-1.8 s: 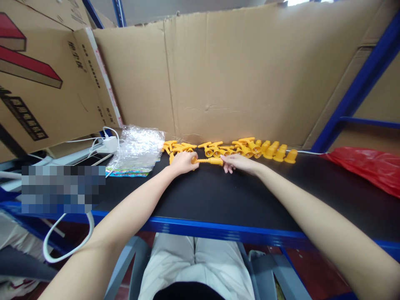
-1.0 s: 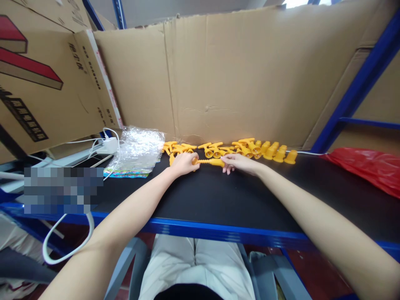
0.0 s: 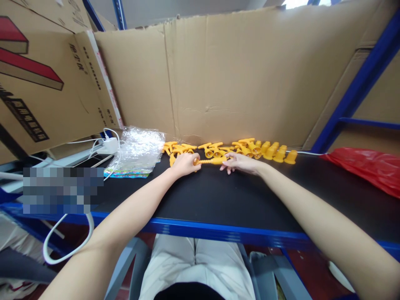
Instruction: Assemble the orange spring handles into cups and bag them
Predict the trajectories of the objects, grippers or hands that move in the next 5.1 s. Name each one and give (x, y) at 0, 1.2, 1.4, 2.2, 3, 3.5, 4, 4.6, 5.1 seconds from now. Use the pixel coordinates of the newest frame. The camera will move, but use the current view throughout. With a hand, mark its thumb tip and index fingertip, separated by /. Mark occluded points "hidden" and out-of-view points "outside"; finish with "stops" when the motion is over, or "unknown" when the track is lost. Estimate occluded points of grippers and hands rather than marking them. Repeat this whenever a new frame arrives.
right hand: (222, 163)/(221, 162) (222, 156)/(223, 167) (223, 164)/(223, 161) (223, 166)/(222, 158) (222, 165)/(222, 162) (220, 160)/(223, 165) (220, 154)/(223, 169) (219, 161)/(220, 167) (220, 156)/(223, 169)

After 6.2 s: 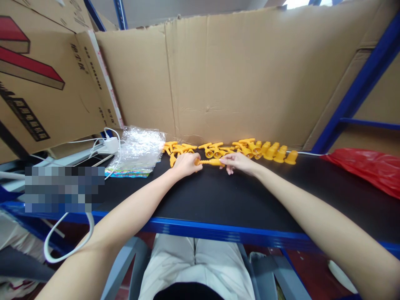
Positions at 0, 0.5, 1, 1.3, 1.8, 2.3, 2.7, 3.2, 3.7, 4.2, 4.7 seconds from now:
orange T-shaped spring handle: (200, 163) (200, 161) (199, 161) (198, 159) (219, 136) (237, 141) (236, 142) (233, 142) (238, 144) stops
orange plastic cup: (217, 163) (217, 162) (216, 162) (215, 160) (236, 142) (241, 149) (241, 151) stops
orange plastic cup: (271, 152) (271, 152) (271, 152) (271, 152) (271, 152) (271, 152) (271, 152) (271, 152) (265, 157) (258, 160) (252, 164)
left hand: (199, 165)/(198, 160) (199, 164)/(198, 159) (199, 164)/(199, 159) (198, 161)/(199, 156) (192, 156)/(194, 146) (193, 157)/(195, 153) stops
right hand: (219, 161)/(221, 166) (219, 159)/(221, 166) (219, 160)/(219, 163) (218, 159)/(218, 161) (230, 146)/(234, 139) (244, 150)/(239, 144) (242, 153)/(237, 144) (241, 154)/(238, 144) (266, 142)/(265, 135) (272, 156)/(271, 155) (248, 157)/(250, 155)

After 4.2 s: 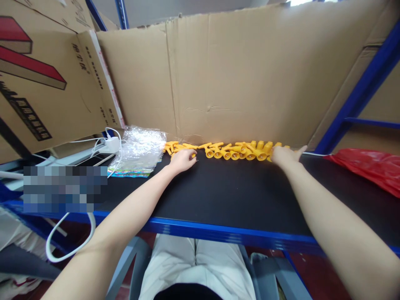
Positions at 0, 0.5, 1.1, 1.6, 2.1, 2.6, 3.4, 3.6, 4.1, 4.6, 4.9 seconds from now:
orange plastic cup: (261, 160) (254, 164) (227, 163) (225, 163) (225, 163) (225, 164) (225, 163) (225, 163) (225, 163) (226, 163) (223, 162)
orange T-shaped spring handle: hidden hidden hidden hidden hidden (178, 149) (180, 145) (182, 144) (200, 163) stops
left hand: (194, 158)/(196, 155) (194, 158)/(196, 155) (184, 159)/(188, 157) (183, 156)/(186, 153) (182, 157)/(185, 156) (181, 158)/(185, 154) (180, 154)/(184, 147) (181, 152)/(185, 146) (198, 164)/(199, 161) stops
right hand: (275, 156)/(273, 155) (250, 157)/(252, 155) (223, 170)/(228, 166) (222, 169)/(227, 167) (222, 169)/(227, 167) (222, 169)/(227, 167) (222, 169)/(226, 167) (222, 169)/(226, 166) (222, 168)/(226, 166) (229, 166)/(225, 162) (224, 166)/(220, 161)

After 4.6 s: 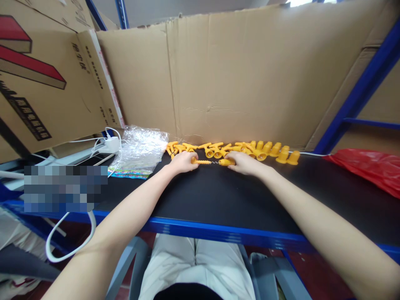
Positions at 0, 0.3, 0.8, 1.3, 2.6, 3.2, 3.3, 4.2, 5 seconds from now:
orange plastic cup: (226, 163) (222, 162) (219, 162) stops
right hand: (229, 166)/(225, 162) (224, 166)/(220, 161) (219, 165)/(213, 157) (221, 162)/(221, 160) (220, 163)/(222, 161) (220, 164)/(222, 160) (220, 163)/(222, 161) (220, 155)/(225, 167) (219, 164)/(221, 160)

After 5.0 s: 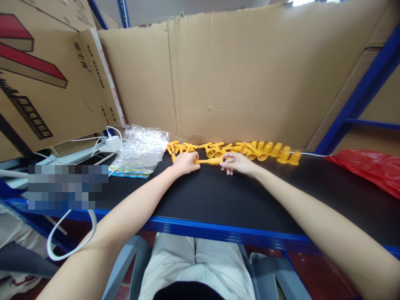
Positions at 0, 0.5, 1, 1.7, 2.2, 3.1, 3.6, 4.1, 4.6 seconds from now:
orange plastic cup: (216, 161) (217, 161) (217, 162) (220, 151) (251, 142) (247, 149) stops
orange T-shaped spring handle: (198, 162) (199, 161) (200, 161) (202, 152) (239, 137) (240, 141) stops
orange plastic cup: (284, 155) (284, 155) (284, 155) (284, 155) (284, 155) hidden hidden hidden (230, 164)
left hand: (197, 165)/(197, 160) (198, 165)/(198, 160) (198, 164)/(198, 159) (204, 162)/(203, 146) (202, 162)/(204, 149) (202, 163)/(205, 154) (202, 164)/(204, 156) (201, 162)/(204, 156) (186, 158)/(184, 156)
right hand: (220, 164)/(222, 160) (220, 161)/(223, 163) (222, 159)/(224, 166) (226, 150)/(227, 153) (246, 146)/(249, 139) (263, 142)/(265, 133) (277, 159)/(275, 155) unknown

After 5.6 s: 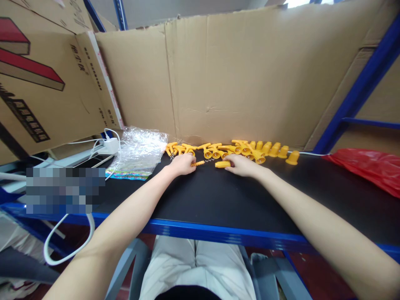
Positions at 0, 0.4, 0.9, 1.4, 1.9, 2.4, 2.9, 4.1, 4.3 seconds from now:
left hand: (195, 166)/(194, 166) (196, 166)/(194, 166) (197, 166)/(197, 165) (193, 166)/(195, 164) (194, 166)/(195, 164) (196, 164)/(197, 162) (198, 165)/(197, 163) (198, 164)/(198, 159) (198, 164)/(198, 159)
right hand: (226, 168)/(223, 163) (225, 163)/(224, 158) (223, 166)/(219, 160) (226, 163)/(224, 157) (229, 166)/(224, 161) (223, 166)/(220, 159) (219, 165)/(218, 160) (222, 163)/(223, 162) (222, 159)/(225, 166)

